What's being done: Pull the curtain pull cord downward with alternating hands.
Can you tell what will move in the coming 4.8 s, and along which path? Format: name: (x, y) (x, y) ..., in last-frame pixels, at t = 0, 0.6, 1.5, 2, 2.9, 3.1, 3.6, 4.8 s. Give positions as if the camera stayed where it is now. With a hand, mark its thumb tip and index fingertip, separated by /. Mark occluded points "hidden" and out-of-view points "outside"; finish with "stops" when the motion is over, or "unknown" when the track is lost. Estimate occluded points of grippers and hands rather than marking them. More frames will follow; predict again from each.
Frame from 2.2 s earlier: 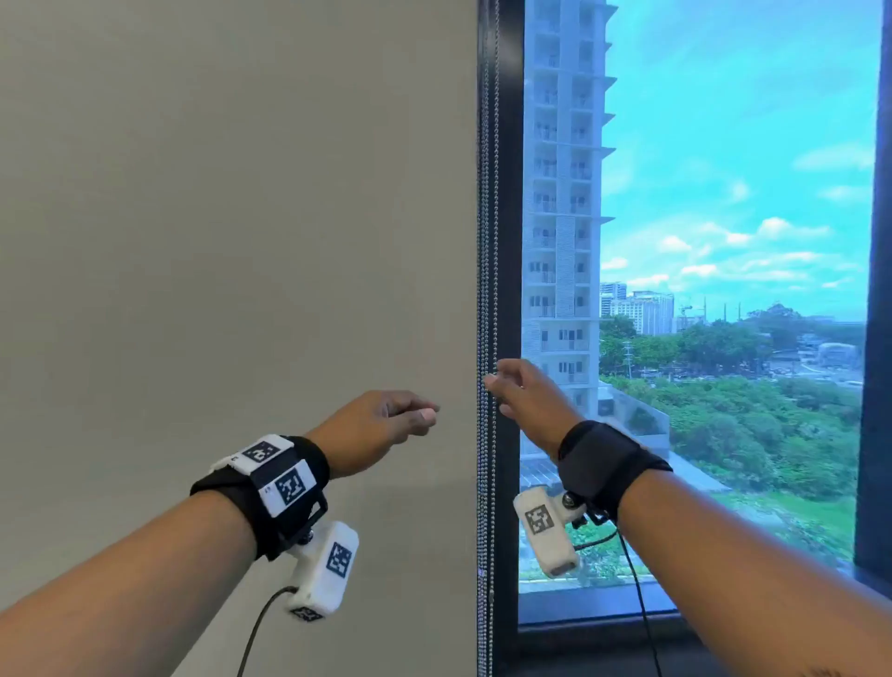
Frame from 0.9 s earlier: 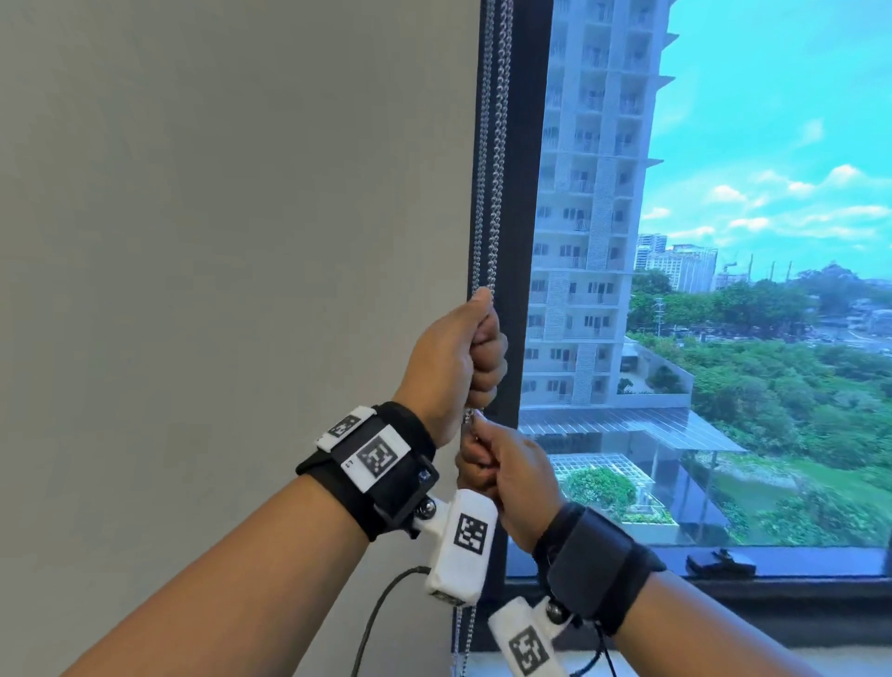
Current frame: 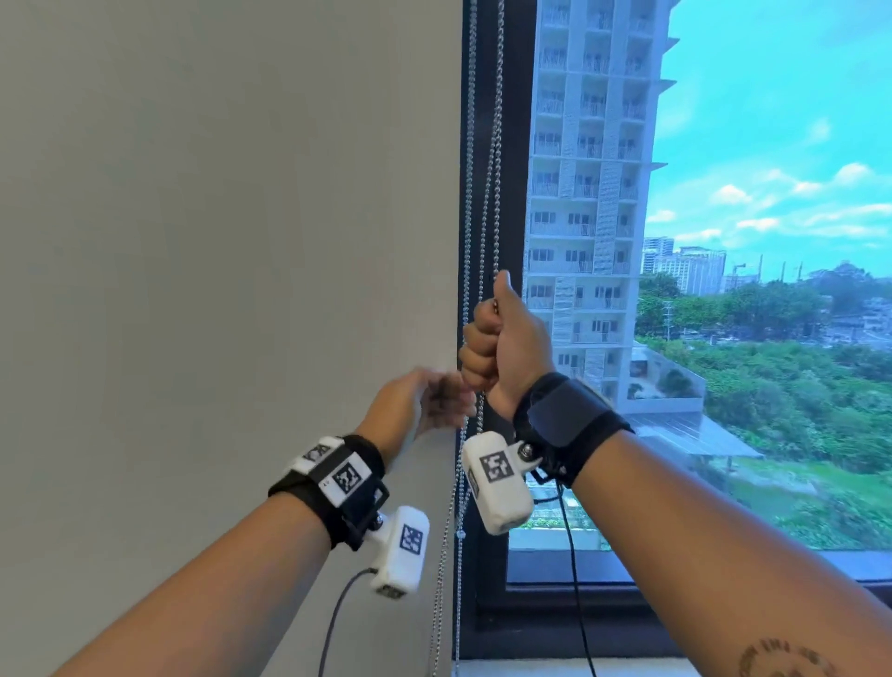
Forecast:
silver beaded pull cord: (492, 332) (474, 310) (473, 280) (475, 282) (480, 272) (479, 272) (465, 268) (470, 273)
gray roller blind: (230, 335) (231, 302) (220, 292) (219, 278) (212, 266) (214, 268) (216, 255) (213, 240)
left hand: (435, 374)/(468, 393) (473, 229)/(485, 277) (436, 312)/(468, 339) (450, 199)/(502, 224) (481, 304)/(482, 325) (437, 308)/(457, 322) (464, 162)/(480, 213) (415, 248)/(457, 262)
right hand: (504, 273)/(507, 331) (472, 349)/(485, 391) (495, 177)/(495, 242) (481, 238)/(492, 299) (491, 132)/(495, 203) (499, 171)/(498, 240) (469, 259)/(476, 320) (476, 194)/(489, 257)

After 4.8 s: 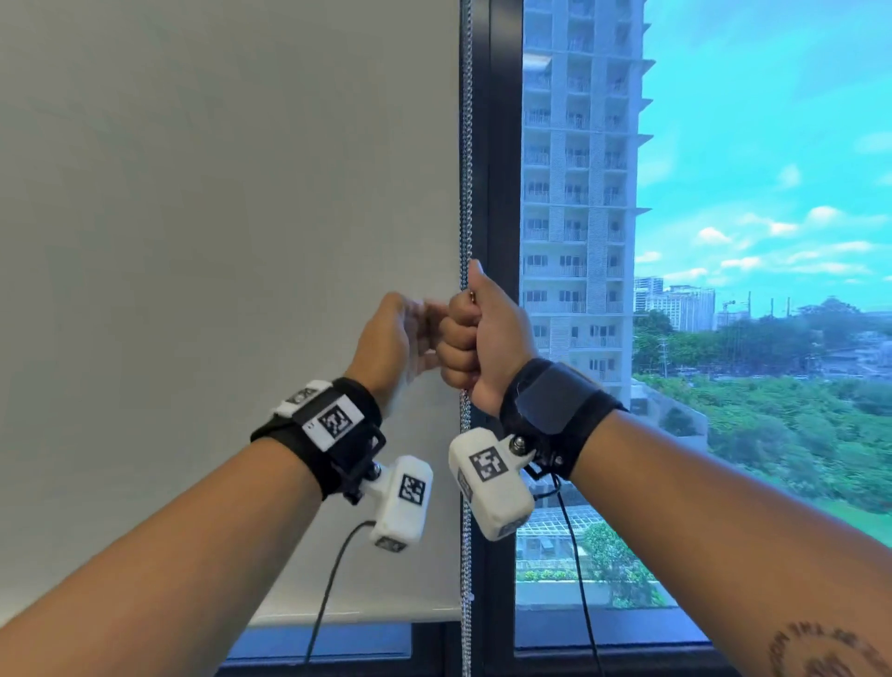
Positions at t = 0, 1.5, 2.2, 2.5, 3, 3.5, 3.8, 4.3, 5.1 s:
silver beaded pull cord: (470, 335) (477, 311) (462, 300) (453, 302) (466, 293) (470, 287) (466, 272) (433, 270) (466, 270)
gray roller blind: (230, 310) (233, 253) (222, 220) (212, 208) (208, 180) (210, 157) (202, 132) (186, 127) (176, 59)
left hand: (418, 312)/(458, 324) (432, 311)/(458, 325) (462, 205)/(461, 245) (453, 237)/(463, 283) (456, 321)/(465, 340) (451, 200)/(490, 230) (461, 176)/(460, 207) (437, 194)/(444, 232) (426, 222)/(464, 249)
right hand: (474, 264)/(487, 320) (486, 220)/(497, 272) (460, 328)/(447, 339) (478, 234)/(450, 247) (475, 190)/(481, 244) (476, 228)/(485, 283) (457, 283)/(462, 312) (458, 169)/(432, 187) (469, 194)/(485, 247)

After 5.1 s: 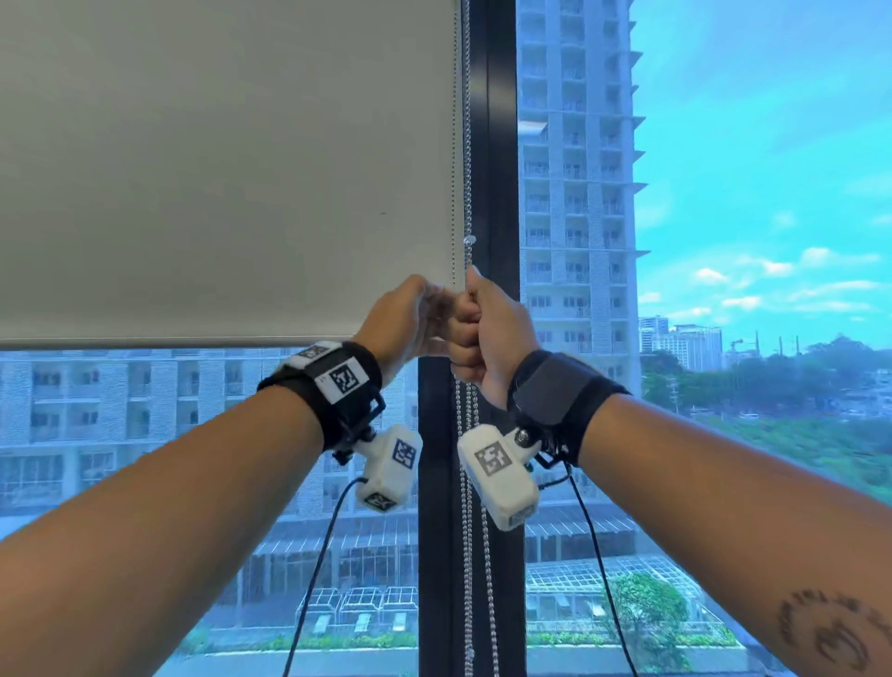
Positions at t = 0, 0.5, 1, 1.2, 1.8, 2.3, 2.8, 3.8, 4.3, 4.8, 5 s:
silver beaded pull cord: (470, 335) (470, 309) (472, 318) (484, 306) (472, 306) (466, 247) (476, 226) (475, 245) (462, 252) (465, 210) (471, 204)
gray roller blind: (230, 173) (222, 143) (215, 131) (219, 120) (221, 91) (216, 56) (192, 26) outside outside outside outside
left hand: (434, 291)/(468, 315) (472, 246)/(471, 269) (482, 284)/(486, 319) (492, 318)/(502, 346) (444, 208)/(478, 238) (469, 166)/(460, 186) (494, 209)/(498, 242) (473, 175)/(477, 197) (466, 200)/(483, 231) (474, 248)/(469, 259) (433, 186)/(461, 218)
right hand: (471, 269)/(486, 316) (451, 316)/(479, 351) (482, 203)/(459, 232) (489, 191)/(488, 234) (477, 251)/(486, 296) (480, 290)/(462, 311) (485, 114)/(481, 151) (464, 251)/(486, 280) (484, 168)/(462, 198) (463, 107)/(474, 141) (461, 119)/(477, 146)

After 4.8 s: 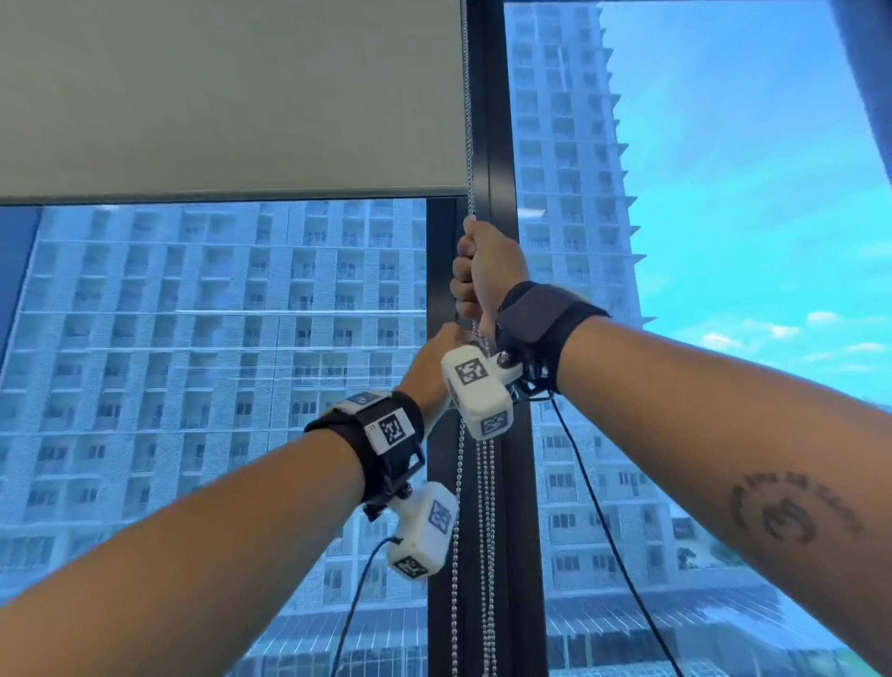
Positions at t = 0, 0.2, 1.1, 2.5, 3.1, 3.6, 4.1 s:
silver beaded pull cord: (472, 314) (477, 309) (472, 296) (477, 309) (454, 302) (463, 290) (475, 269)
gray roller blind: (231, 101) (243, 95) (262, 65) (280, 67) (260, 34) outside outside
left hand: (481, 347)/(477, 359) (441, 293)/(468, 320) (463, 234)/(463, 259) (461, 198)/(485, 225) (457, 247)/(462, 263) (468, 277)/(469, 298) (450, 299)/(462, 313)
right hand: (468, 225)/(479, 256) (467, 236)/(481, 261) (494, 305)/(468, 328) (479, 248)/(492, 266) (491, 309)/(481, 330) (482, 192)/(469, 214) (475, 165)/(467, 186)

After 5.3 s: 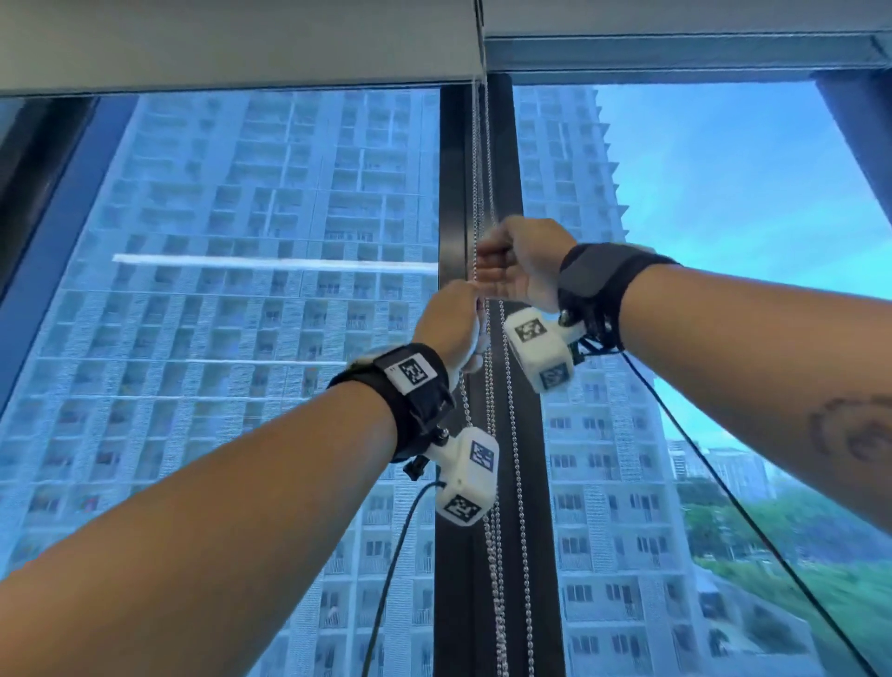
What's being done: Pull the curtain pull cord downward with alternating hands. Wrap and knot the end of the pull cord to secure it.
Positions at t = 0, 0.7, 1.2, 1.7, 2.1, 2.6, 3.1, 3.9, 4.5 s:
silver beaded pull cord: (470, 335) (502, 312) (493, 316) (479, 316) (452, 368) (413, 458) (445, 562) outside outside
gray roller blind: (240, 45) (262, 52) (264, 30) (253, 22) hidden hidden hidden hidden hidden
left hand: (474, 296)/(475, 309) (452, 270)/(479, 291) (494, 237)/(505, 258) (478, 275)/(485, 299) (450, 333)/(461, 355) (419, 446)/(427, 457) (443, 518)/(454, 542) outside outside
right hand: (495, 248)/(485, 254) (500, 253)/(513, 252) (493, 266)/(503, 285) (493, 294)/(486, 323) (506, 341)/(506, 349) (439, 425)/(437, 435) (459, 457)/(440, 467) outside outside

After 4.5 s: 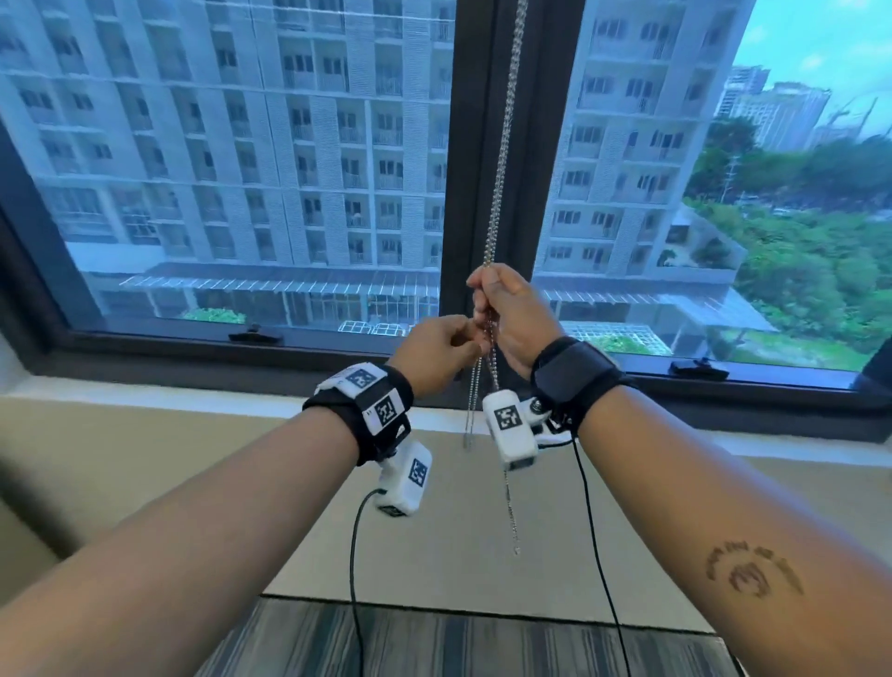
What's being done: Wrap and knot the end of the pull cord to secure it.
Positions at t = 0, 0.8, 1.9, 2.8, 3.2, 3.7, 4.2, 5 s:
silver beaded pull cord: (489, 314) (439, 385) (489, 316) (469, 323) (454, 317) (452, 311) (442, 303) (456, 340)
left hand: (485, 344)/(477, 354) (440, 425)/(462, 419) (486, 352)/(492, 344) (476, 338)/(491, 346) (469, 324)/(476, 353) (447, 311)/(444, 321) (413, 292)/(414, 311) (451, 361)/(453, 376)
right hand: (486, 273)/(469, 287) (461, 441)/(451, 458) (496, 318)/(494, 330) (466, 341)/(476, 335) (468, 342)/(462, 331) (490, 322)/(482, 325) (479, 327)/(471, 334) (464, 344)/(449, 336)

